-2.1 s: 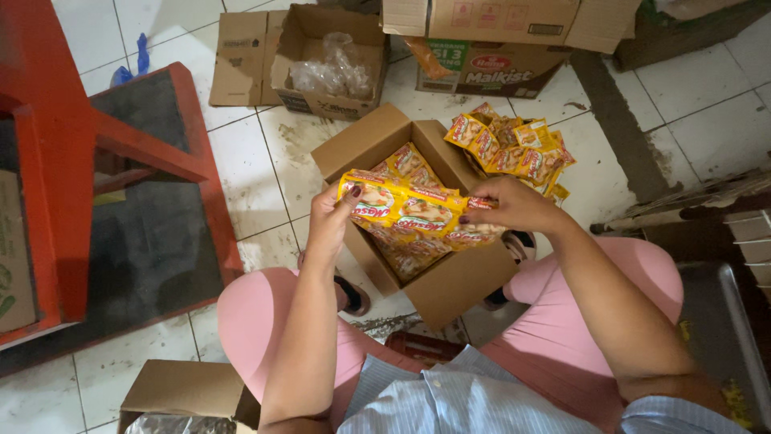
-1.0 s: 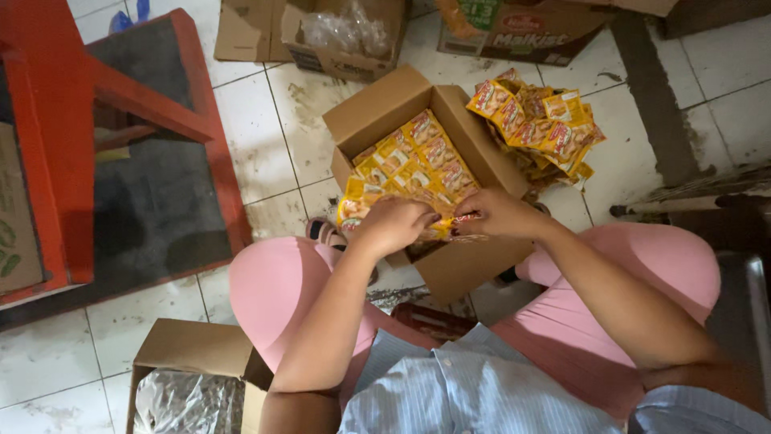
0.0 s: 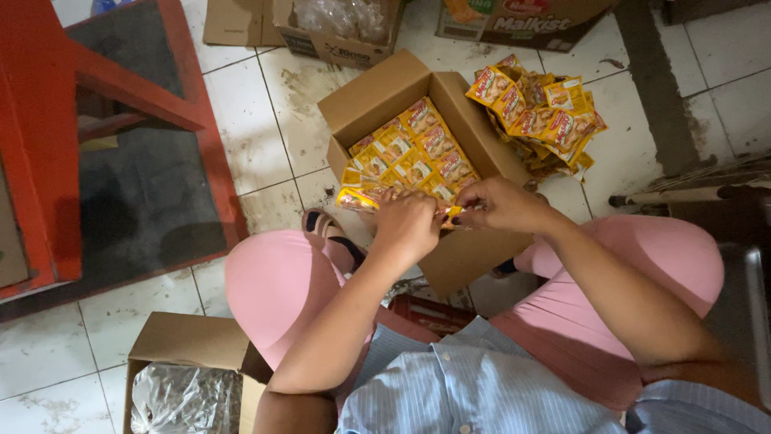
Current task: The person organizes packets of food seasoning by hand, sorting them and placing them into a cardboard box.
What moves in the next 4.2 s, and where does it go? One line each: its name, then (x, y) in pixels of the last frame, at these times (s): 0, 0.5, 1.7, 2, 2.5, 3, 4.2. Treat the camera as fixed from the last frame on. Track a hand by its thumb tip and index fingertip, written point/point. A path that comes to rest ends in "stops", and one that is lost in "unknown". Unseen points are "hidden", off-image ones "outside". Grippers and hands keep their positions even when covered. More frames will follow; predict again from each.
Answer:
sheet of yellow Masako seasoning sachets: (410, 209) (406, 208) (412, 202) (412, 200) (414, 203) (420, 208) (420, 189)
left hand: (439, 217)/(432, 211) (443, 216)/(443, 214) (438, 196)/(434, 196) (437, 196)/(436, 196) (442, 210)/(441, 196) (448, 214)/(439, 204) (426, 180)/(419, 178)
right hand: (463, 220)/(459, 207) (464, 221)/(460, 210) (461, 218)/(459, 198) (457, 214)/(458, 196) (464, 215)/(460, 204) (465, 219)/(459, 210) (483, 171)/(497, 138)

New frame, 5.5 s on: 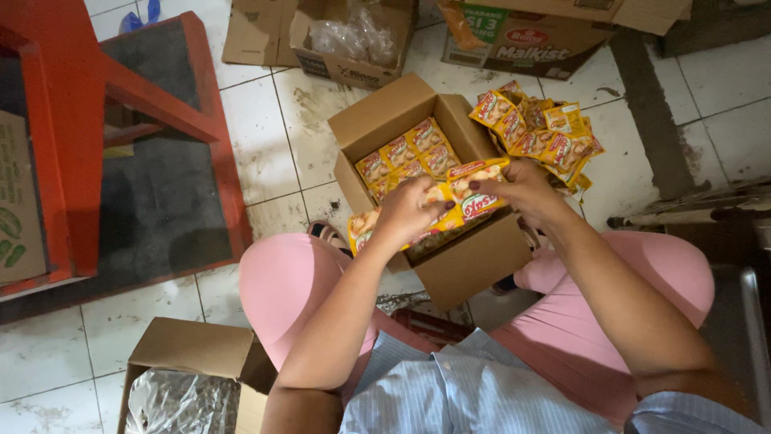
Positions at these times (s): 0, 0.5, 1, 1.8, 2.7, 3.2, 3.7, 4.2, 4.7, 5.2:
sheet of yellow Masako seasoning sachets: (434, 205) (434, 207) (431, 201) (440, 203) (436, 222) (437, 209) (426, 207) (421, 214) (442, 224) (437, 221)
left hand: (450, 205)/(433, 187) (444, 204)/(439, 200) (428, 194)/(429, 186) (438, 209)/(430, 178) (443, 209)/(437, 214) (432, 195)/(422, 210) (413, 185)/(406, 197) (404, 171)/(401, 177) (448, 215)/(429, 173) (444, 210)/(435, 196)
right hand: (476, 187)/(469, 178) (477, 186)/(469, 181) (479, 197)/(475, 172) (475, 199)/(468, 190) (483, 193)/(471, 187) (496, 182)/(487, 169) (500, 231)/(479, 168) (477, 200)/(470, 195) (479, 193)/(468, 182) (478, 188)/(470, 184)

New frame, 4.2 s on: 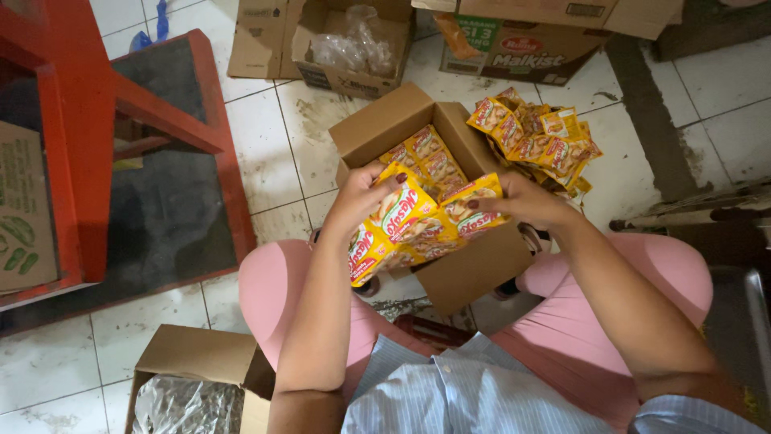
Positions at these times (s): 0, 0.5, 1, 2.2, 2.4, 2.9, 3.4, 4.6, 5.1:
sheet of yellow Masako seasoning sachets: (419, 223) (440, 232) (435, 230) (435, 227) (436, 227) (439, 227) (444, 227) (447, 256) (446, 257)
left hand: (401, 181)/(399, 186) (445, 223)/(427, 183) (442, 219)/(433, 205) (433, 215)/(435, 211) (434, 214)/(439, 208) (436, 214)/(443, 189) (441, 213)/(444, 181) (451, 234)/(447, 218) (451, 242)/(453, 224)
right hand: (474, 209)/(467, 203) (476, 201)/(465, 191) (475, 196)/(467, 193) (481, 191)/(471, 189) (482, 189)/(473, 187) (485, 189)/(475, 184) (489, 189)/(477, 181) (470, 236)/(469, 213) (470, 240)/(470, 238)

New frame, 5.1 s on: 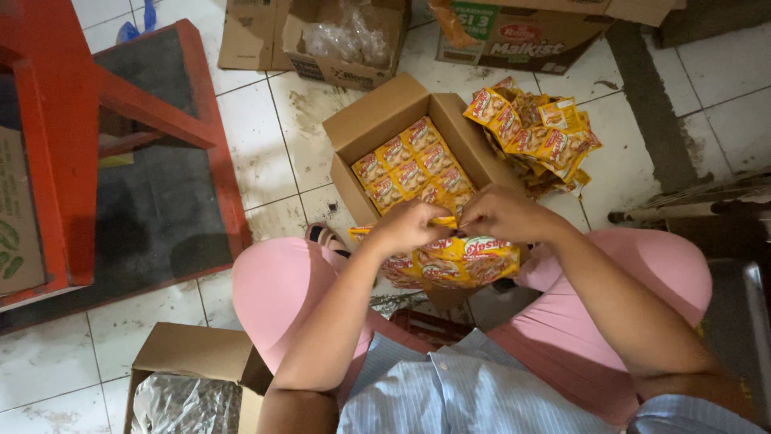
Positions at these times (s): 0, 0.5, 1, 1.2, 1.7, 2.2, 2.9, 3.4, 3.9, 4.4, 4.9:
sheet of yellow Masako seasoning sachets: (443, 251) (444, 250) (443, 243) (447, 229) (431, 232) (428, 228) (424, 229) (420, 230) (414, 211) (419, 210) (412, 209)
left hand: (448, 236)/(450, 218) (445, 224)/(446, 206) (449, 215)/(443, 189) (455, 240)/(447, 171) (456, 246)/(455, 203) (456, 241)/(449, 220) (450, 234)/(454, 212) (451, 222)/(454, 215) (426, 197)/(416, 195) (411, 194)/(412, 176) (388, 189)/(391, 176)
right hand: (467, 234)/(468, 231) (471, 245)/(465, 219) (468, 231)/(469, 218) (475, 230)/(477, 218) (470, 238)/(466, 222) (471, 232)/(468, 221) (467, 235)/(459, 213) (469, 225)/(462, 214) (479, 200)/(480, 163) (463, 185)/(462, 194) (470, 177)/(463, 180)

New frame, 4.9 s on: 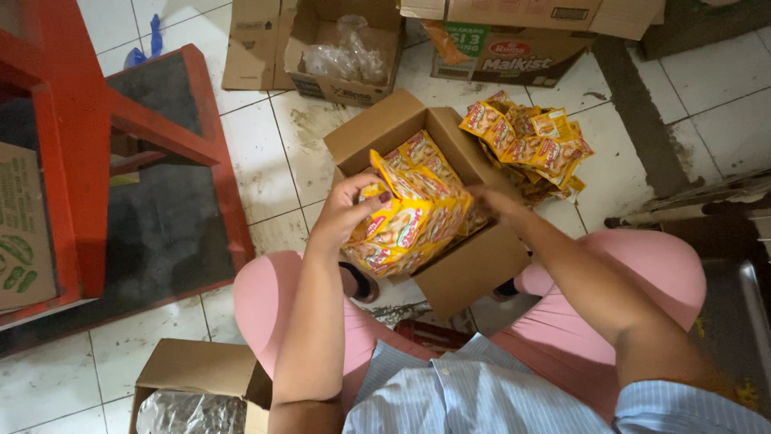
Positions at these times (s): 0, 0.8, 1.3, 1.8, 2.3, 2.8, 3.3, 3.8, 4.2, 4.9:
sheet of yellow Masako seasoning sachets: (410, 219) (468, 171) (469, 187) (435, 219) (431, 222) (434, 221) (433, 221) (437, 220) (431, 223) (429, 218)
left hand: (385, 199)/(388, 187) (376, 190)/(373, 181) (401, 200)/(393, 192) (419, 199)/(415, 182) (418, 197)/(419, 191) (416, 199)/(418, 192) (417, 198)/(420, 191) (411, 187)/(416, 180) (423, 203)/(428, 192) (419, 214)/(417, 204)
right hand: (466, 187)/(460, 191) (574, 120)/(577, 91) (520, 153)/(513, 122) (450, 209)/(429, 187) (438, 202)/(433, 185) (447, 200)/(444, 194) (449, 198)/(445, 193) (448, 192)/(442, 189) (447, 218)/(452, 210) (455, 211)/(447, 200)

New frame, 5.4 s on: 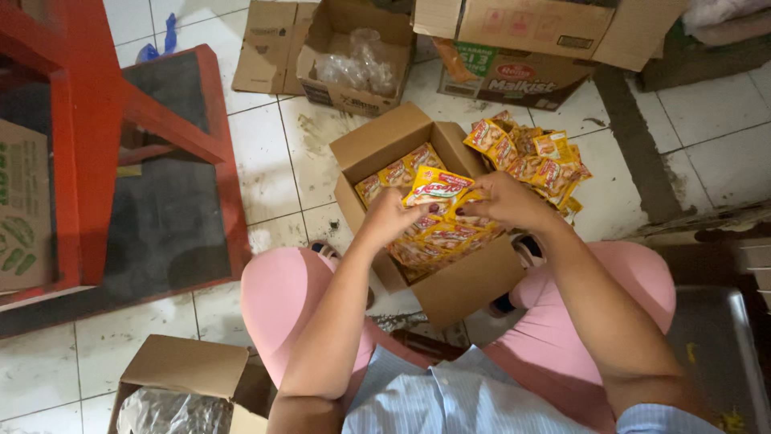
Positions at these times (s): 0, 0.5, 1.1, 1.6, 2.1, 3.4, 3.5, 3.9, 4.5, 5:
sheet of yellow Masako seasoning sachets: (438, 221) (441, 222) (440, 222) (428, 223) (434, 218) (434, 212) (432, 214) (423, 214) (442, 179) (456, 194)
left hand: (427, 209)/(416, 208) (430, 202)/(427, 192) (425, 201)/(422, 195) (414, 194)/(410, 194) (409, 218)/(410, 198) (417, 205)/(419, 183) (416, 205)/(417, 187) (410, 199)/(399, 170) (385, 176)/(386, 168) (389, 179)/(396, 176)
right hand: (461, 212)/(455, 204) (461, 204)/(459, 195) (457, 202)/(457, 193) (462, 209)/(457, 203) (498, 203)/(490, 201) (505, 155)/(499, 146) (491, 165)/(488, 147) (448, 224)/(459, 237) (501, 166)/(498, 154) (532, 153)/(525, 149)

